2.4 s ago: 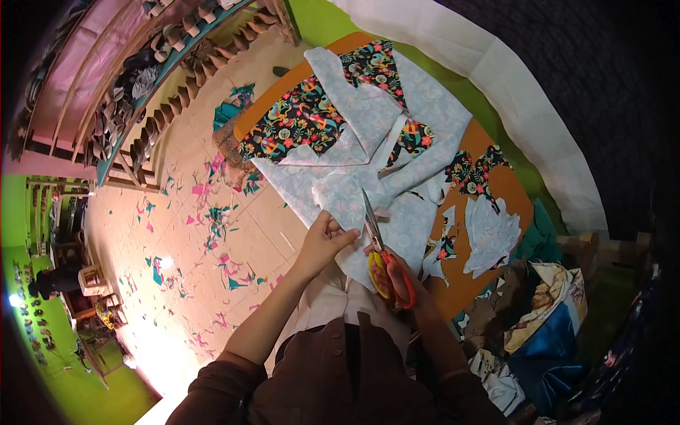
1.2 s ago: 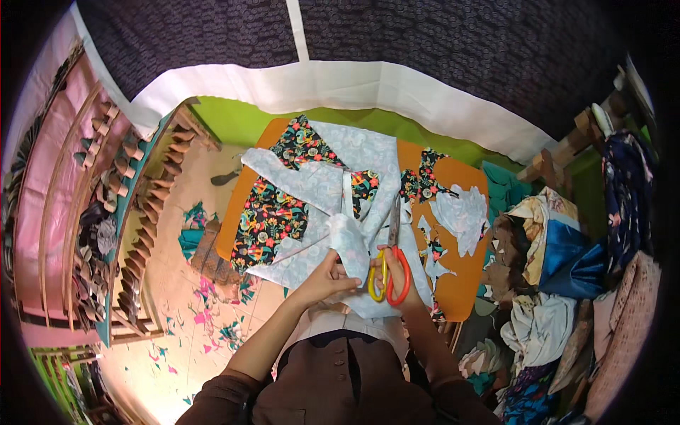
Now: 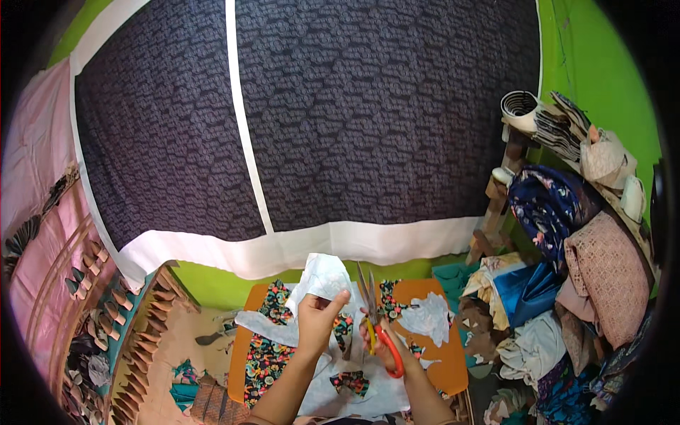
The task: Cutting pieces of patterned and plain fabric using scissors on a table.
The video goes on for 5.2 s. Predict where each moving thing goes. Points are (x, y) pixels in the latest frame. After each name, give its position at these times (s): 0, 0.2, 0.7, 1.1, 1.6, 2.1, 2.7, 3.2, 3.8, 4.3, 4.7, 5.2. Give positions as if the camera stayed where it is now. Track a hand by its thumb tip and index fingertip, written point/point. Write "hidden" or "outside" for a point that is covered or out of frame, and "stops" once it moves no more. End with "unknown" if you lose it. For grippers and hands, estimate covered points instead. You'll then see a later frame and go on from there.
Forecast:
scissors with red and yellow handles: (375, 321) (369, 324) (368, 326) (369, 332) (362, 335) (364, 336) (364, 336) (369, 339) (376, 341) (381, 341) stops
small pale blue fabric piece: (324, 280) (333, 275) (325, 281) (327, 288) (323, 289) (323, 291) (322, 289) (325, 290) (336, 293) (345, 296) (349, 300) (352, 302)
left hand: (345, 295)/(339, 281) (350, 286)/(344, 276) (346, 288)/(341, 287) (347, 298)/(341, 290) (341, 299)/(336, 290) (341, 300)/(336, 293) (340, 300)/(335, 293) (347, 304)/(341, 296) (357, 313)/(350, 307) (364, 320)/(349, 329) (366, 325)/(349, 331) (369, 331)/(349, 333)
right hand: (377, 328)/(363, 314) (367, 337)/(356, 318) (377, 328)/(355, 323) (378, 349)/(355, 324) (371, 361)/(351, 330) (382, 362)/(352, 336) (381, 361)/(353, 337) (383, 360)/(357, 341) (388, 364)/(364, 340) (394, 365)/(370, 343) (395, 359)/(370, 340) (399, 364)/(371, 343)

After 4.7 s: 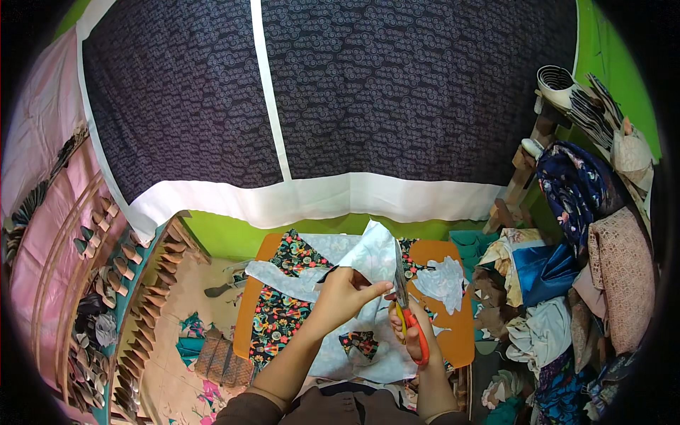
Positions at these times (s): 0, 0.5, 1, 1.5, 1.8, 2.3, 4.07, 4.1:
scissors with red and yellow handles: (404, 303) (405, 304) (408, 304) (410, 304) (410, 305) (410, 306) (406, 317) (406, 317)
small pale blue fabric piece: (372, 254) (375, 256) (377, 259) (375, 262) (372, 264) (370, 268) (362, 266) (362, 266)
left hand: (389, 283)/(368, 288) (391, 290)/(368, 291) (395, 295)/(372, 295) (386, 304)/(372, 263) (385, 307)/(371, 263) (383, 310)/(372, 264) (387, 284)/(350, 236) (388, 284)/(350, 235)
right hand: (418, 324)/(389, 300) (421, 331)/(390, 304) (425, 333)/(394, 302) (421, 329)/(396, 303) (424, 330)/(397, 305) (402, 332)/(397, 308) (430, 346)/(390, 319) (429, 346)/(390, 318)

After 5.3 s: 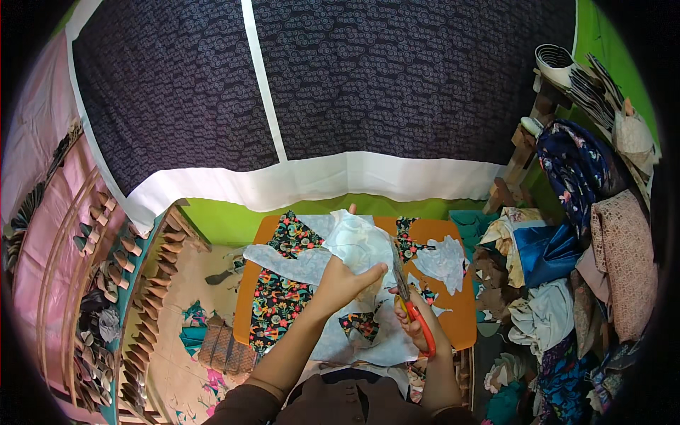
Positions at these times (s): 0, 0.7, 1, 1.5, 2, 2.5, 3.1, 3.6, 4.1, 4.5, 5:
scissors with red and yellow handles: (405, 295) (403, 299) (404, 300) (410, 301) (410, 303) (407, 303) (406, 305) (408, 306) (412, 306) (411, 308) (409, 311)
small pale blue fabric piece: (359, 244) (354, 242) (355, 245) (363, 247) (366, 247) (362, 244) (363, 245) (367, 248) stops
left hand: (384, 266)/(349, 210) (381, 256)/(357, 224) (383, 259)/(370, 242) (392, 266)/(375, 242) (392, 274)/(375, 246) (385, 264)/(365, 238) (386, 265)/(364, 236) (391, 271)/(366, 239) (396, 279)/(375, 241) (394, 284)/(373, 240) (391, 270)/(371, 238)
right hand: (416, 322)/(393, 294) (402, 321)/(392, 298) (408, 319)/(393, 300) (418, 323)/(398, 302) (412, 318)/(399, 307) (411, 333)/(397, 302) (401, 327)/(396, 309) (415, 328)/(398, 308) (406, 324)/(400, 307) (410, 323)/(399, 311) (409, 331)/(401, 312)

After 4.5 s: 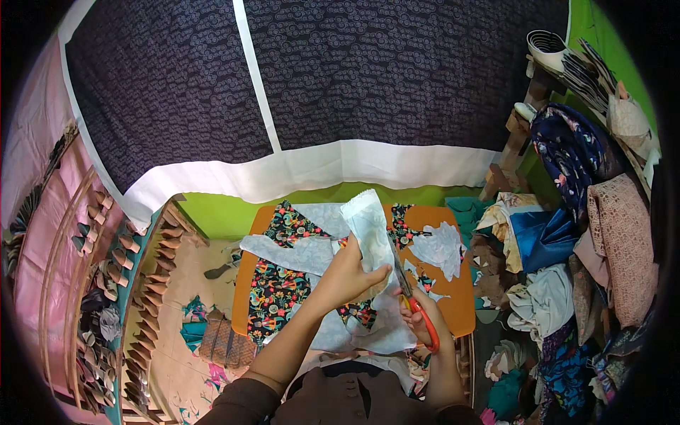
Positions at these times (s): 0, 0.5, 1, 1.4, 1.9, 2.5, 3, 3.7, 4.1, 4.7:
scissors with red and yellow handles: (408, 292) (406, 295) (403, 293) (401, 289) (399, 286) (392, 288) stops
small pale blue fabric piece: (371, 235) (366, 235) (368, 235) (367, 234) (363, 234) (361, 246) (366, 255) (367, 254) (368, 252) (360, 249)
left hand: (390, 268)/(368, 224) (386, 253)/(366, 222) (383, 254)/(359, 217) (381, 252)/(357, 215) (377, 254)/(351, 202) (370, 271)/(346, 213) (369, 278)/(350, 215) (371, 260)/(339, 214) (372, 260)/(340, 212) (363, 252)/(333, 206)
right hand: (407, 307)/(396, 296) (406, 315)/(399, 297) (411, 313)/(394, 296) (412, 309)/(393, 291) (404, 298)/(388, 291) (402, 307)/(385, 294) (403, 309)/(383, 296) (412, 310)/(386, 304) (415, 310)/(381, 294) (402, 309)/(381, 293)

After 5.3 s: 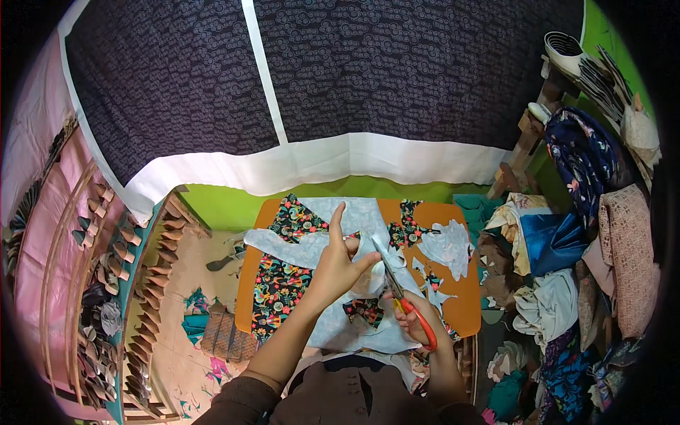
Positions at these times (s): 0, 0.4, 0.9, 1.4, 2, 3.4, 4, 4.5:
scissors with red and yellow handles: (398, 294) (399, 294) (399, 296) (398, 294) (395, 295) (397, 305) (406, 308) (432, 293)
small pale blue fabric piece: (370, 255) (377, 260) (377, 265) (374, 266) (376, 267) (377, 285) (382, 293) (410, 288)
left hand: (372, 257)/(337, 207) (380, 264)/(345, 211) (384, 267)/(348, 212) (374, 256)/(336, 212) (371, 260)/(331, 209) (378, 275)/(338, 216) (381, 281)/(345, 223) (413, 282)/(378, 225)
right hand: (409, 314)/(387, 296) (425, 315)/(385, 298) (410, 311)/(385, 299) (412, 318)/(387, 297) (412, 316)/(382, 297) (419, 318)/(384, 310) (415, 327)/(392, 311) (437, 297)/(417, 301)

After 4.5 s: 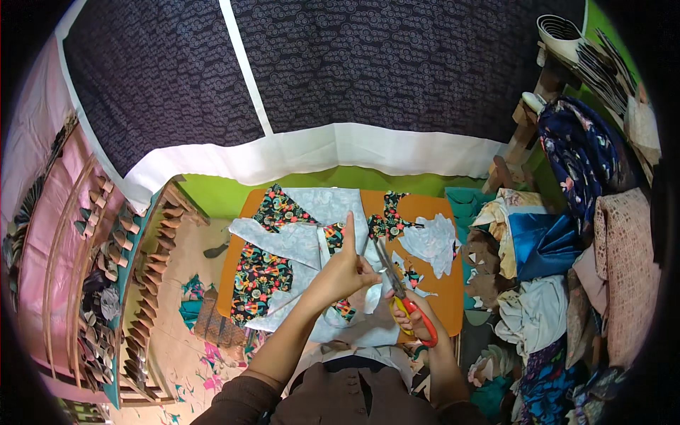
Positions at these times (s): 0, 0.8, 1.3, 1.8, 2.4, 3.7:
scissors with red and yellow handles: (399, 291) (405, 272) (403, 263) (411, 238) (436, 252) (462, 233)
small pale blue fabric piece: (373, 285) (376, 266) (381, 267) (397, 267) (391, 217) (424, 172)
left hand: (376, 278)/(343, 219) (366, 248)/(342, 236) (373, 266)/(354, 258) (407, 284)/(405, 282) (401, 224)/(399, 220) (444, 194)/(426, 171)
right hand: (403, 296)/(385, 298) (400, 268)/(396, 275) (398, 259)/(400, 264) (399, 253)/(402, 243) (437, 265)/(425, 249) (472, 250)/(444, 233)

